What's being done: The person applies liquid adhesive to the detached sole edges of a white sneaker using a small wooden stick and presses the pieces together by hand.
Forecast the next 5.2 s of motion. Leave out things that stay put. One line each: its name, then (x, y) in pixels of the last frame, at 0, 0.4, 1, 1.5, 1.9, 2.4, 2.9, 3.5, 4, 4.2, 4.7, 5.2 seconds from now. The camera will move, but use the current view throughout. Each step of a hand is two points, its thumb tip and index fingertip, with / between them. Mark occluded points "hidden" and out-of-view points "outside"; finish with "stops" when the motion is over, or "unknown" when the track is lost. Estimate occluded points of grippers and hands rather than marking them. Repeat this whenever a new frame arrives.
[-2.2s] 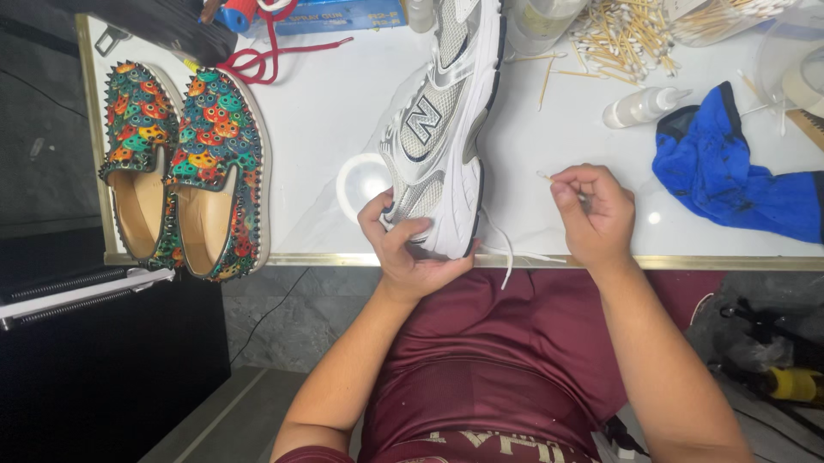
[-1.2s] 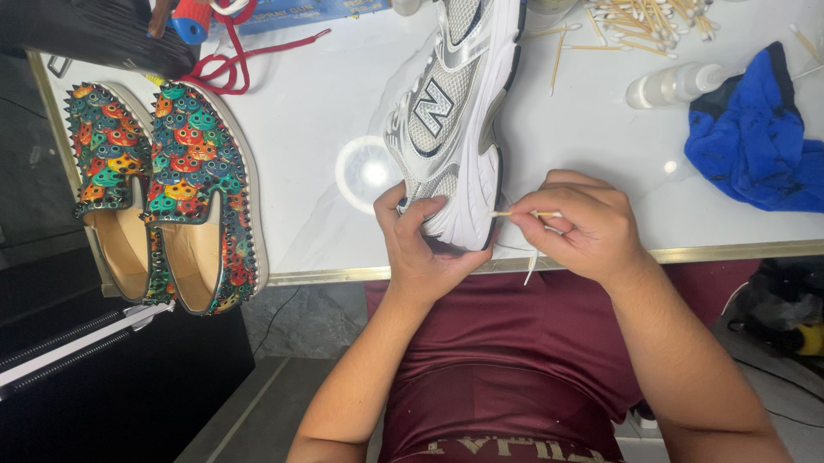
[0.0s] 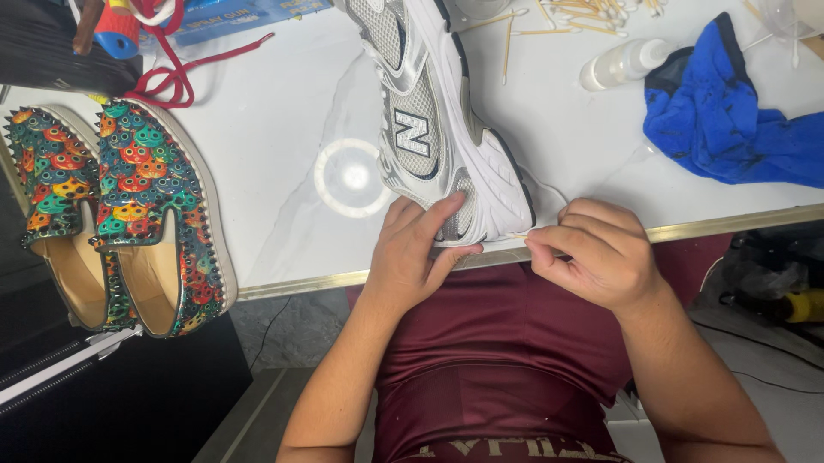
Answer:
white and silver sneaker: (438, 126) (437, 124) (432, 126) (434, 126) (435, 126) (433, 128) (439, 125) (442, 118) (398, 120) (408, 116) stops
wooden cotton swab: (525, 235) (529, 234) (515, 240) (514, 242) (515, 243) (513, 238) (595, 253) (549, 256) (617, 157) (726, 107) hidden hidden
wooden cotton swab: (542, 32) (542, 32) (542, 32) (542, 32) (542, 32) (542, 32) (542, 32) (542, 32) (542, 32) (542, 32) (542, 32) (580, 57)
small clear nozzle bottle: (623, 64) (623, 64) (623, 64) (623, 64) (623, 64) (623, 64) (623, 64) (623, 64) (623, 64) (623, 64) (623, 64) (650, 73)
left hand: (481, 251)/(458, 192) (480, 248)/(457, 189) (477, 250)/(455, 189) (478, 250)/(457, 193) (481, 250)/(458, 193) (478, 251)/(455, 194) (469, 261)/(408, 198) (467, 224)/(431, 207) (447, 278)/(431, 254) (469, 276)/(462, 239) (510, 241)/(514, 208) (569, 86)/(556, 24)
right hand: (532, 232)/(540, 231) (534, 227)/(543, 230) (512, 247)/(523, 247) (510, 248)/(521, 246) (513, 248)/(525, 250) (512, 243)/(523, 245) (601, 243)/(614, 233) (560, 241)/(571, 228) (612, 161)/(614, 152) (704, 105)/(712, 102) (710, 90)/(770, 16) (621, 88)/(675, 51)

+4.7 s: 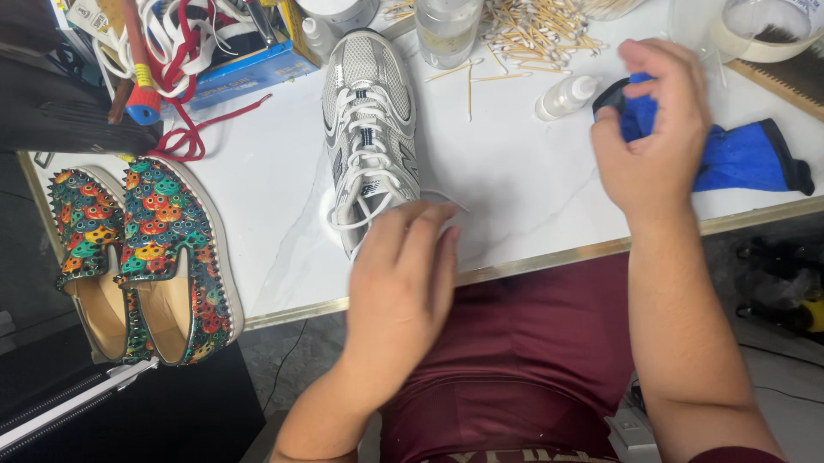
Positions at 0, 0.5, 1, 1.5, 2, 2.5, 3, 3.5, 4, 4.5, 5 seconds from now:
white and silver sneaker: (369, 152) (369, 152) (369, 152) (369, 152) (369, 152) (369, 152) (369, 152) (369, 152) (369, 152) (370, 150) (409, 229)
wooden cotton swab: (500, 77) (509, 99) (502, 97) (503, 200) (501, 203) (501, 202) (502, 202) (515, 199) (537, 204) (533, 189) (535, 173)
small clear nozzle bottle: (565, 98) (564, 106) (553, 120) (565, 171) (572, 167) (569, 167) (573, 164) (575, 110) (576, 96) stops
left hand: (449, 241)/(445, 213) (505, 122)/(485, 77) (499, 120)/(493, 101) (502, 214)/(501, 196) (500, 216)/(498, 197) (500, 216)/(497, 197) (501, 216)/(499, 197) (514, 224)/(514, 199) (532, 240)/(521, 223) (456, 245)/(408, 231) (363, 316)/(361, 274)
right hand: (605, 112)/(625, 55) (545, 119)/(577, 86) (533, 139)/(561, 97) (549, 180)/(572, 149) (568, 174)/(574, 148) (571, 176)/(576, 153) (573, 178)/(579, 152) (560, 127)/(595, 96) (560, 182)/(548, 177) (524, 199)/(529, 192) (533, 177)/(517, 181)

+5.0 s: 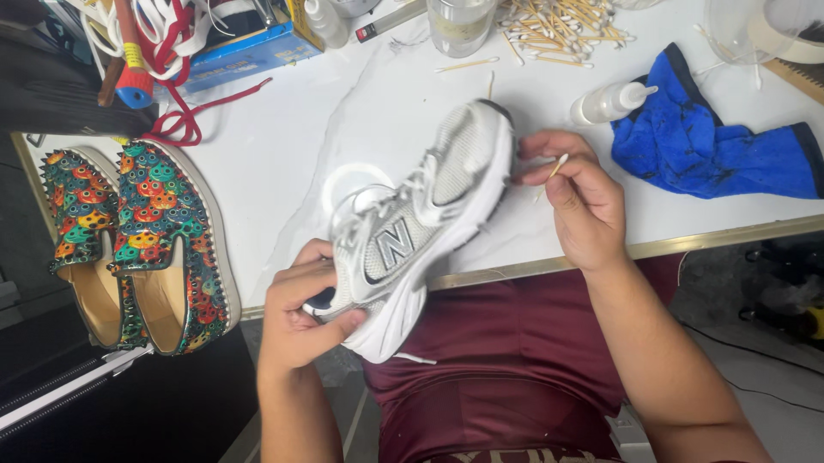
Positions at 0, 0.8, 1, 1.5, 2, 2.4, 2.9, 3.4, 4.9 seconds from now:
white and silver sneaker: (415, 229) (419, 220) (414, 218) (414, 212) (415, 216) (400, 214) (400, 221) (440, 246) (422, 295)
wooden cotton swab: (551, 176) (536, 167) (532, 169) (529, 170) (554, 180) (560, 213) (564, 187) (575, 137) (477, 217)
left hand: (363, 320)/(364, 276) (368, 308)/(378, 258) (397, 294)/(377, 233) (397, 275)/(377, 222) (355, 287)/(343, 242) (334, 281)/(319, 234) (358, 294)/(308, 277) (429, 332)/(375, 363) (377, 315)/(427, 196)
right hand: (550, 183)/(532, 185) (542, 170)/(521, 180) (535, 172)/(515, 181) (534, 171)/(514, 180) (558, 189)/(541, 198) (562, 223)/(539, 236) (568, 197)/(550, 216) (590, 140)/(560, 153) (477, 219)/(473, 209)

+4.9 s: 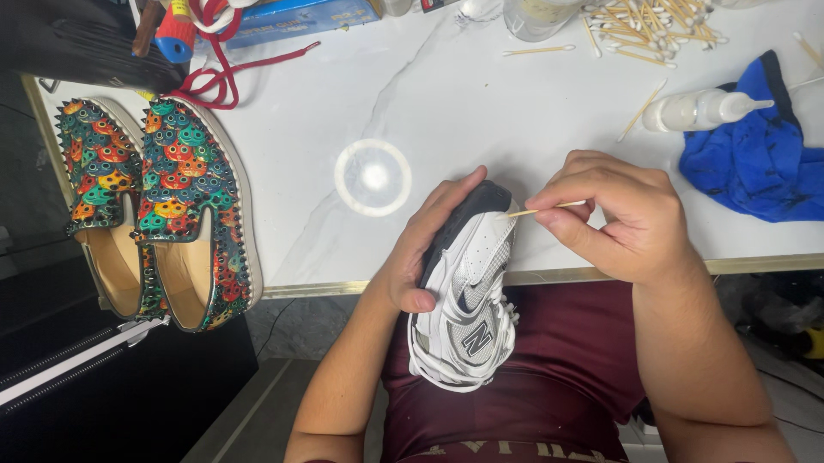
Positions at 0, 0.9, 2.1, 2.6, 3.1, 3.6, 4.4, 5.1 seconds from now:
wooden cotton swab: (543, 208) (528, 225) (529, 232) (527, 237) (525, 236) (522, 225) (549, 231) (522, 257)
left hand: (427, 307)/(480, 177) (427, 307)/(482, 177) (429, 306)/(483, 177) (434, 299)/(481, 174) (439, 295)/(482, 171) stops
right hand: (541, 210)/(541, 200) (532, 223)/(532, 207) (533, 225)/(536, 210) (530, 228)/(534, 218) (528, 229)/(535, 220) (536, 225)/(532, 211) (541, 224)/(550, 215) (521, 254)/(525, 243)

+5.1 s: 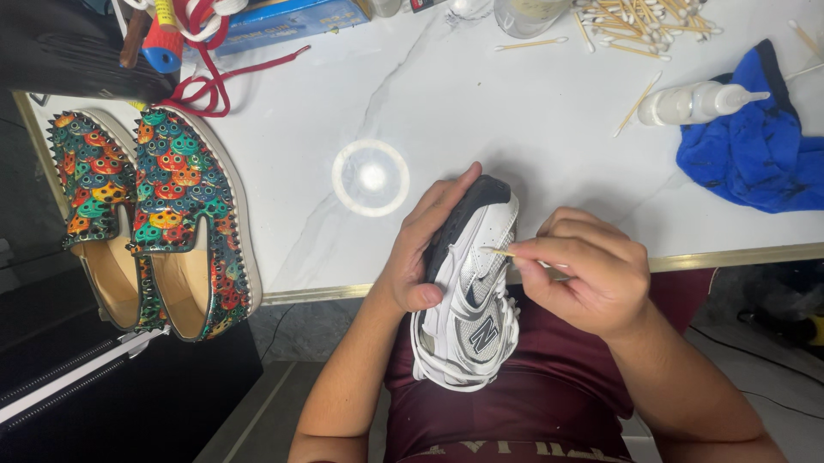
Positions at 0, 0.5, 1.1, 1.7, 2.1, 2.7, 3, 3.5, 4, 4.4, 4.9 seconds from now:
white and silver sneaker: (466, 282) (467, 282) (475, 283) (491, 307) (498, 299) stops
wooden cotton swab: (518, 256) (525, 257) (570, 185) (572, 203) (579, 215) (553, 187) (540, 190) (542, 190) (544, 191) (544, 193) (538, 187)
small clear nozzle bottle: (693, 104) (693, 104) (693, 104) (693, 104) (693, 104) (670, 134) (668, 195) (655, 203) (657, 201) (668, 187) (676, 96)
left hand: (434, 295)/(473, 171) (432, 294)/(474, 171) (479, 264)/(482, 165) (567, 238)/(557, 197) (551, 230)/(565, 206) (540, 200)/(535, 187) (536, 202)/(521, 199) (538, 204)/(522, 201) (540, 205)/(526, 199) (538, 207)/(523, 204) (533, 200)/(519, 194)
right hand: (517, 252)/(520, 242) (523, 248)/(527, 239) (572, 193)/(572, 188) (570, 211)/(568, 197) (577, 222)/(603, 200) (631, 149)/(685, 114) (632, 198)/(676, 156) (631, 209)/(661, 162) (635, 209)/(659, 160) (636, 194)/(673, 148) (649, 115)/(692, 73)

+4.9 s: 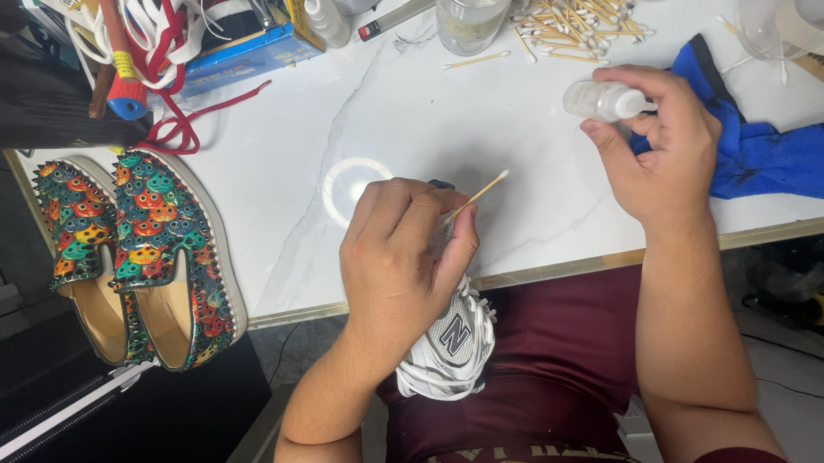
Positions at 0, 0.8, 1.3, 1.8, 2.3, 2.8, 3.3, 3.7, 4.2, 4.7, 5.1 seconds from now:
wooden cotton swab: (475, 197) (475, 180) (487, 189) (515, 215) (496, 216) (495, 217) (490, 225) (493, 215) (492, 229) (498, 235) (495, 229)
small clear nozzle bottle: (603, 100) (586, 93) stops
left hand: (472, 210)/(459, 205) (456, 201)/(451, 197) (471, 213)/(467, 204) (422, 269)/(486, 194) (418, 280)/(490, 197) (417, 282)/(490, 201) (419, 282)/(490, 204) stops
right hand: (586, 119)/(616, 78) (490, 208)/(488, 187) (495, 202)/(489, 200) (519, 217)/(523, 209) (495, 216)/(499, 206) (497, 221)/(496, 211) (489, 224)/(493, 214) (492, 217)/(495, 206) (487, 233)/(495, 219) (498, 230)/(504, 224) (492, 228)/(500, 225)

